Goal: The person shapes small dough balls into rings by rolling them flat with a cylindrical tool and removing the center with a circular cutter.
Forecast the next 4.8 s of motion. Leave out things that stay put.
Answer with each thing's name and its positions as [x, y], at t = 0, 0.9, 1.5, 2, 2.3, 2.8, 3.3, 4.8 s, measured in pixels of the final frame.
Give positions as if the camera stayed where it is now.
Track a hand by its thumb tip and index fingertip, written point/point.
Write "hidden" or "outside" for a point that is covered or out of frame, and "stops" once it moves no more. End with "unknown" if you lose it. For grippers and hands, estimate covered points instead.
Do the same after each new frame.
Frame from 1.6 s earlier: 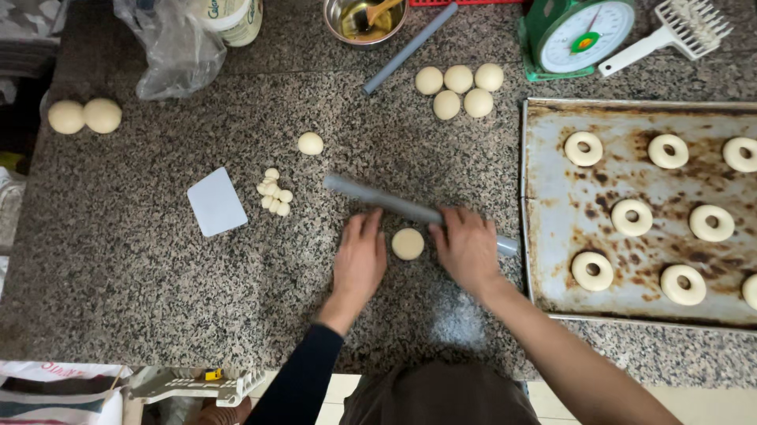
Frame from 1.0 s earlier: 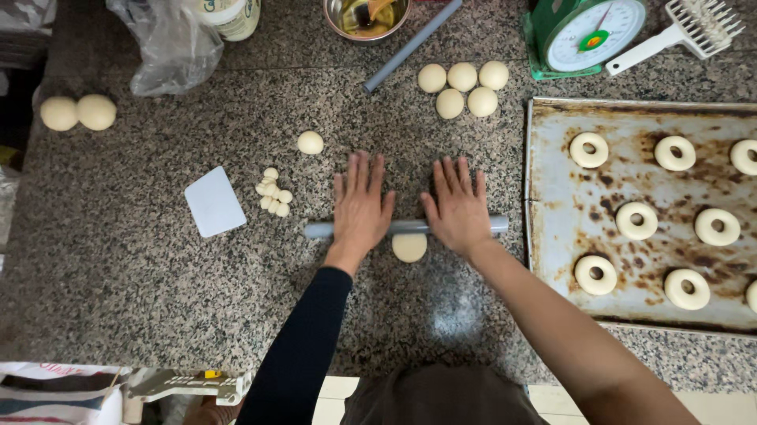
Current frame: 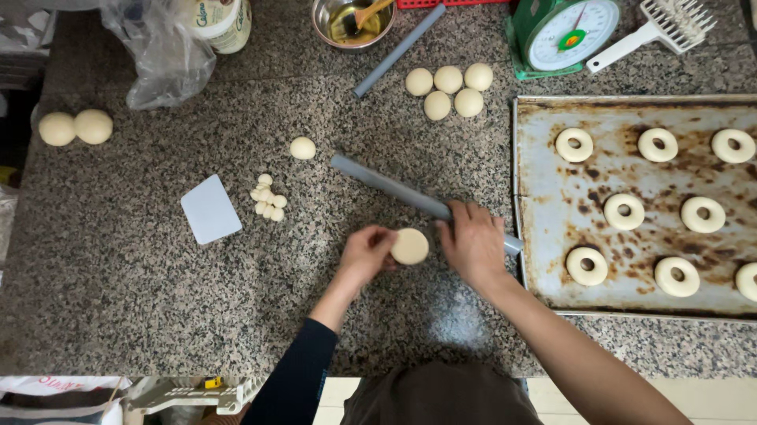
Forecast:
thick gray rolling pipe: [426, 204] [404, 248] [428, 207] [412, 241] [403, 244] [404, 262] [406, 263] [379, 233]
left hand: [394, 237]/[396, 236] [391, 244]/[389, 217] [411, 246]/[400, 239] [392, 254]/[384, 226] [400, 224]/[385, 193] [399, 273]/[391, 240] [405, 268]/[395, 234] [381, 191]/[377, 237]
right hand: [443, 223]/[451, 204] [422, 238]/[431, 207] [448, 228]/[454, 207] [436, 247]/[437, 228] [431, 220]/[438, 192] [430, 256]/[434, 226] [438, 258]/[443, 230] [340, 237]/[365, 229]

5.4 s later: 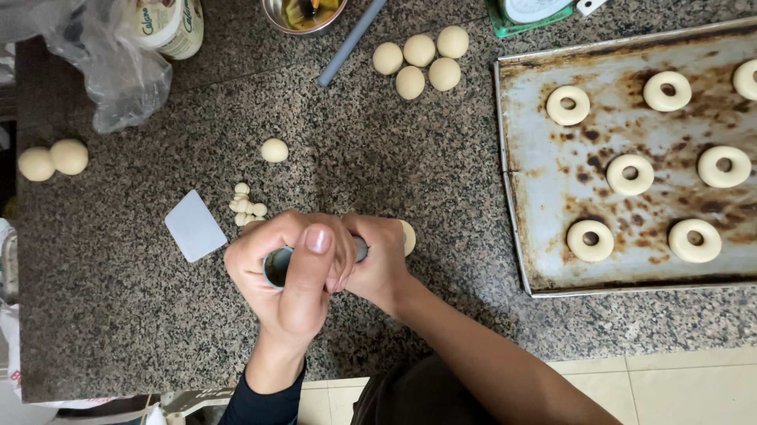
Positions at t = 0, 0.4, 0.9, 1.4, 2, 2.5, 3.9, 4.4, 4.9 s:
thick gray rolling pipe: [341, 255] [345, 248] [353, 231] [356, 245] [501, 92] [414, 214] [422, 192] stops
pale round dough piece: [396, 238] [396, 238] [396, 238] [396, 238] [396, 238] [391, 244] [408, 226] [404, 230] [419, 232]
small round dough cutout: hidden hidden hidden hidden [384, 265] hidden [397, 229] [397, 232] [257, 216]
left hand: [318, 227]/[321, 272] [337, 225]/[339, 263] [338, 212]/[354, 244] [353, 220]/[368, 248] [369, 232]/[371, 227] [388, 239]/[387, 241] [383, 236]/[383, 208] [397, 230]/[400, 222] [261, 213]/[255, 205]
right hand: [308, 253]/[338, 245] [318, 242]/[339, 246] [326, 253]/[357, 246] [339, 249]/[359, 250] [444, 129]/[439, 162] [421, 227]/[420, 199] [420, 233]/[430, 210] [415, 256]/[411, 239] [429, 238]/[434, 218]

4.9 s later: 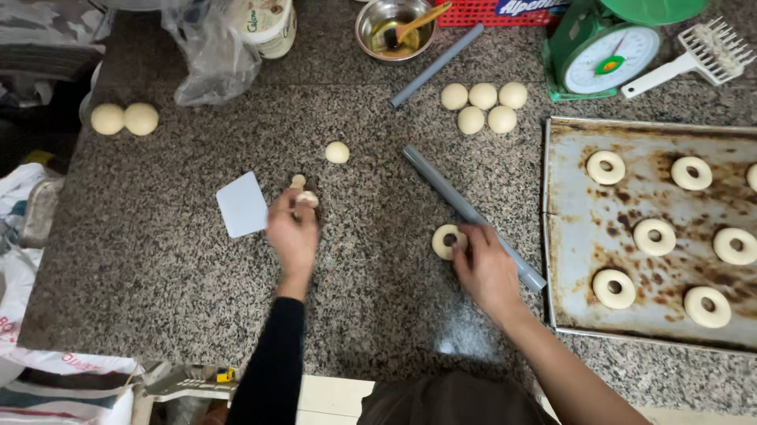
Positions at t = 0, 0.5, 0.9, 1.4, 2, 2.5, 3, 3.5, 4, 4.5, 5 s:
pale round dough piece: [448, 242] [428, 235] [434, 240] [445, 240] [641, 225] [756, 203] outside outside stops
pale round dough piece: [337, 152] [337, 152] [337, 152] [337, 152] [337, 152] [337, 152] [337, 152] [337, 152] [337, 152] [337, 152] [317, 156]
small round dough cutout: [300, 202] [279, 194] stops
left hand: [303, 201]/[299, 193] [401, 223]/[399, 212] [430, 241]/[425, 230] [443, 244]/[442, 233] [646, 219]/[639, 209] outside/[747, 184] outside outside [629, 197]/[612, 162] [349, 193]/[328, 172] [327, 160]/[318, 135]
right hand: [458, 248]/[464, 231] [445, 234]/[451, 226] [440, 242]/[448, 236] [454, 240]/[450, 229] [662, 223]/[654, 215] outside outside outside [740, 167]/[740, 137] [429, 190]/[429, 165] [396, 223]/[395, 193]

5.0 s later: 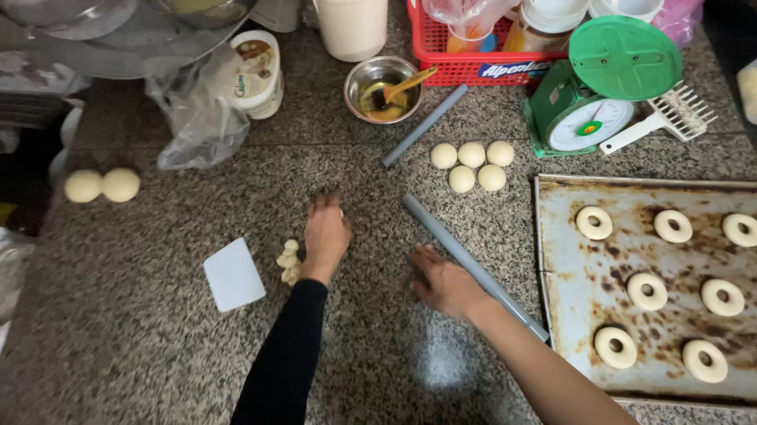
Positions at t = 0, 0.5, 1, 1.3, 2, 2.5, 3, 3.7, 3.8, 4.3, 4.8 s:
thick gray rolling pipe: [475, 268] [479, 265] [482, 274] [483, 273] [482, 278] [489, 275] [486, 239] [442, 305] [439, 325] [433, 302] [474, 266]
pale round dough piece: [334, 215] [364, 259] [406, 300] [421, 303] [424, 301] [447, 302] [446, 306] [445, 313] stops
left hand: [344, 218]/[335, 194] [350, 240]/[373, 240] [393, 257]/[406, 283] [401, 259]/[420, 284] [406, 263]/[427, 278] [454, 311]/[451, 285] [473, 271]/[448, 239] [434, 311]/[424, 284] [431, 331]/[420, 304] [425, 276]/[414, 254] [442, 314]/[444, 286]
right hand: [416, 286]/[414, 254] [461, 259]/[473, 236] [468, 279]/[477, 247] [468, 280]/[477, 249] [469, 283]/[477, 250] [481, 288]/[493, 263] [489, 269]/[504, 252] [464, 319]/[468, 291] [462, 334]/[464, 306] [450, 278]/[460, 249] [492, 291]/[499, 271]

